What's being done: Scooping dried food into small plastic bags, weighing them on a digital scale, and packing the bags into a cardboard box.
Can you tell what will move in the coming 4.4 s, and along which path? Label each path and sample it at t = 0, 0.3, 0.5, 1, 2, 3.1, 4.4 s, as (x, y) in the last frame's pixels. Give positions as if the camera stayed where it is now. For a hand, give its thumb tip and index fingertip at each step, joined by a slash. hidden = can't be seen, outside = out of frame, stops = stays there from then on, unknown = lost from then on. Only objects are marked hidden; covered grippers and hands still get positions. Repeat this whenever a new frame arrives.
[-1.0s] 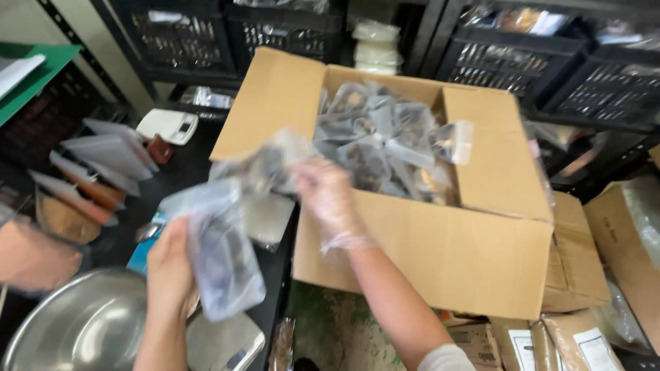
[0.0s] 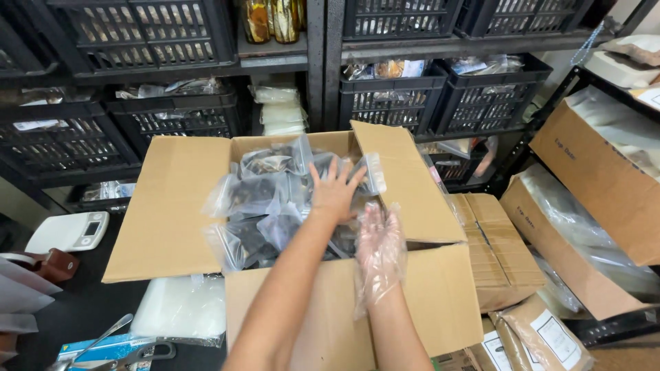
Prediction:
large open cardboard box: (304, 216) (319, 216) (330, 211) (329, 210) (329, 210) (329, 210) hidden
clear bag of brownish dried food: (364, 175) (376, 192) (376, 192) (363, 165) (375, 200) (387, 210) hidden
left hand: (357, 216)/(363, 166) (350, 200)/(342, 162) (272, 167)/(234, 158) (302, 167)/(289, 149) (343, 205)/(330, 189) (451, 319)/(441, 286) (489, 283)/(477, 270)
right hand: (390, 208)/(387, 205) (432, 185)/(447, 172) (433, 161)/(471, 142) (363, 187)/(355, 160) (389, 200)/(383, 176) (466, 329)/(461, 294) (539, 279)/(542, 278)

